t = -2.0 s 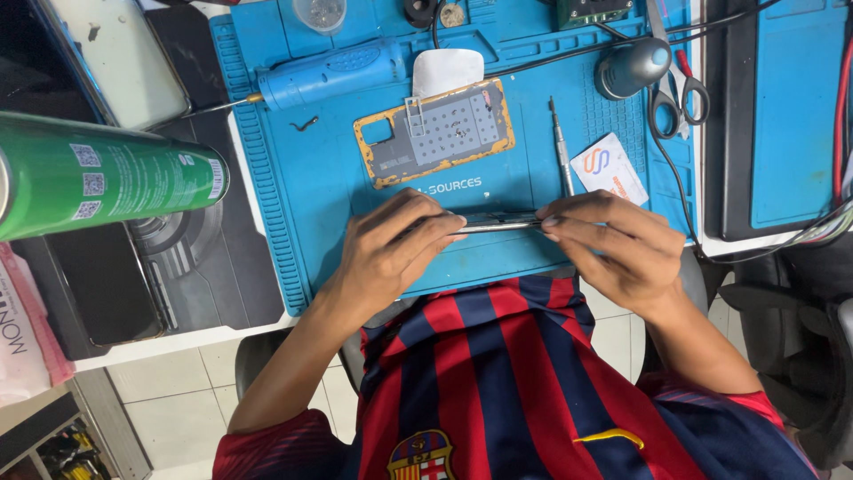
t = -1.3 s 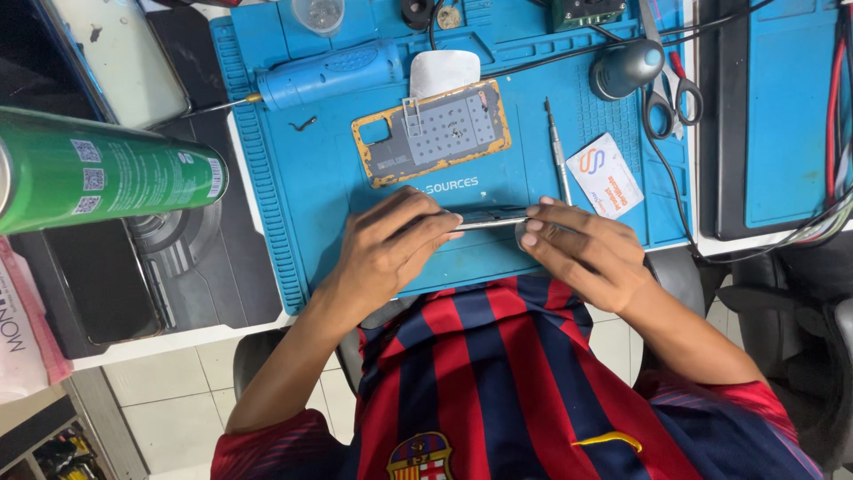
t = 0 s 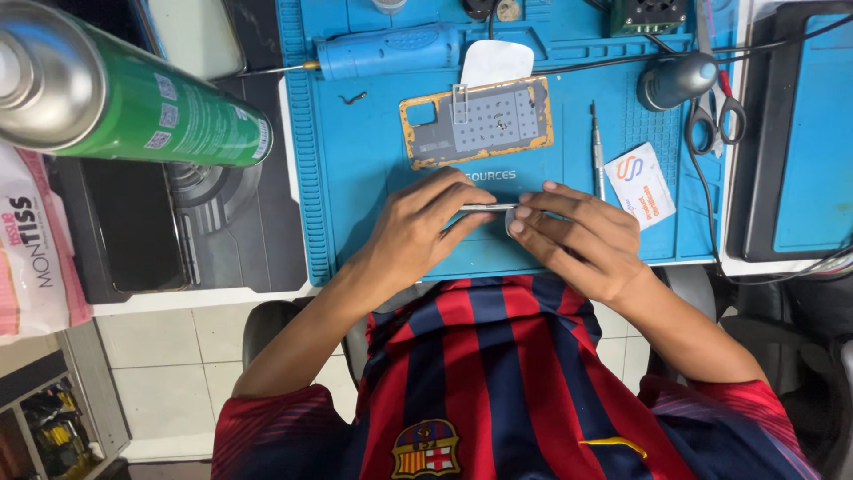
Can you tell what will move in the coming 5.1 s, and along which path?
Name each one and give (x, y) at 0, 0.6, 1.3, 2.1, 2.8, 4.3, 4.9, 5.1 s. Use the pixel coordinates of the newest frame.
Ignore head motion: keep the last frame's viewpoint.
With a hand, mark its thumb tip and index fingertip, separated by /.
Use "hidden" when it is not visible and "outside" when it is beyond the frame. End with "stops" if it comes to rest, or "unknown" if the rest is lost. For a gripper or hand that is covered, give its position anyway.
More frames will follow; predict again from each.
smartphone without back cover: (496, 207) (492, 207) (479, 228) (452, 249) (467, 233) (524, 226) (534, 222) (564, 219)
small white plastic pry pick: (510, 221) (517, 216) (498, 241) hidden hidden hidden hidden hidden
left hand: (489, 219)/(485, 202) (491, 221)/(491, 187) (489, 239)/(481, 216) (466, 257)/(458, 231) (455, 252)/(458, 228) (525, 245)/(516, 215) (541, 235)/(524, 206) (560, 242)/(555, 204)
right hand: (510, 224)/(514, 221) (523, 216)/(531, 212) (491, 237)/(514, 242) (484, 260)/(507, 256) (479, 253)/(508, 261) (544, 232)/(571, 235) (550, 219)/(581, 227) (584, 234)/(610, 228)

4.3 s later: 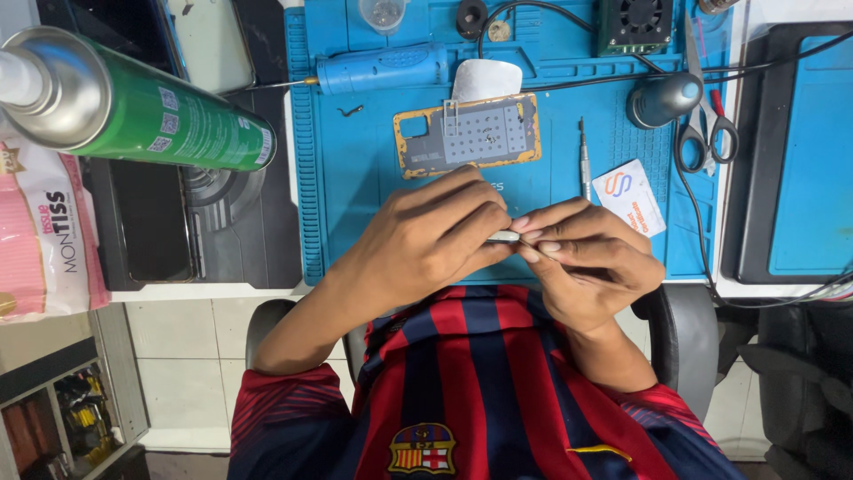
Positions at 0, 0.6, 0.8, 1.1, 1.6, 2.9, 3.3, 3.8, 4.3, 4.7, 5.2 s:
smartphone without back cover: (504, 236) (511, 232) (538, 230) (510, 243) (590, 204) (471, 200) stops
small white plastic pry pick: hidden hidden hidden (553, 249) hidden (551, 199) stops
white tape dispenser with yellowish roll: hidden hidden hidden hidden hidden outside outside outside (808, 181) (825, 167) (825, 167)
left hand: (506, 254)/(493, 225) (521, 245)/(502, 217) (541, 253)/(532, 215) (565, 252)/(512, 185) (557, 227)/(516, 170) (442, 223)/(448, 180) (443, 223)/(447, 180) (445, 219)/(447, 175) (441, 223)/(447, 182) stops
right hand: (523, 243)/(550, 246) (525, 230)/(554, 238) (552, 245)/(577, 240) (562, 252)/(582, 252) (672, 200)/(705, 211) outside outside (813, 279)/outside (799, 227)/(838, 224) (835, 215)/(820, 218) outside/(839, 247)

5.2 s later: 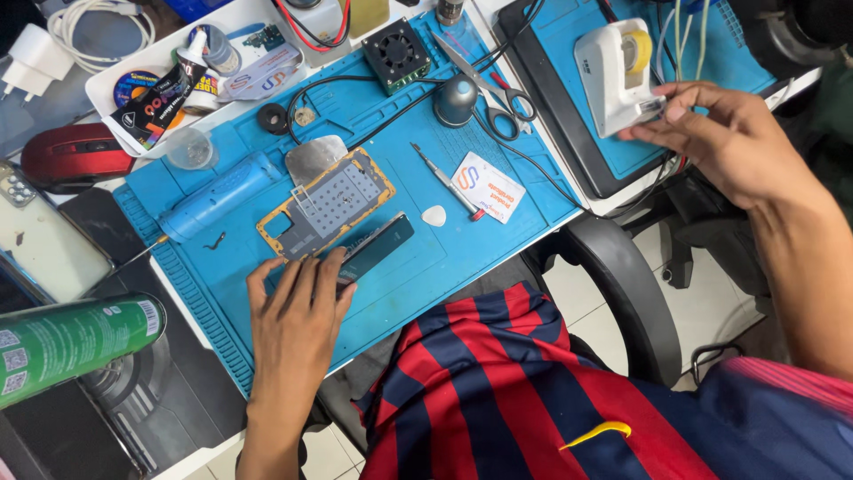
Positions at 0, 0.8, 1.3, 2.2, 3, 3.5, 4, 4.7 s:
smartphone without back cover: (368, 252) (370, 249) (362, 252) (332, 278) (344, 271) stops
left hand: (354, 287)/(336, 253) (356, 285)/(337, 248) (345, 285)/(329, 266) (344, 290)/(308, 274) (338, 288)/(331, 282) (342, 288)/(333, 286) (342, 289)/(334, 287) (342, 292)/(333, 295)
right hand: (673, 109)/(666, 121) (680, 122)/(673, 140) (648, 119)/(652, 123) (336, 274)/(330, 268) (344, 265)/(341, 262) (338, 273)/(336, 264) (351, 273)/(347, 257) (365, 274)/(313, 241)

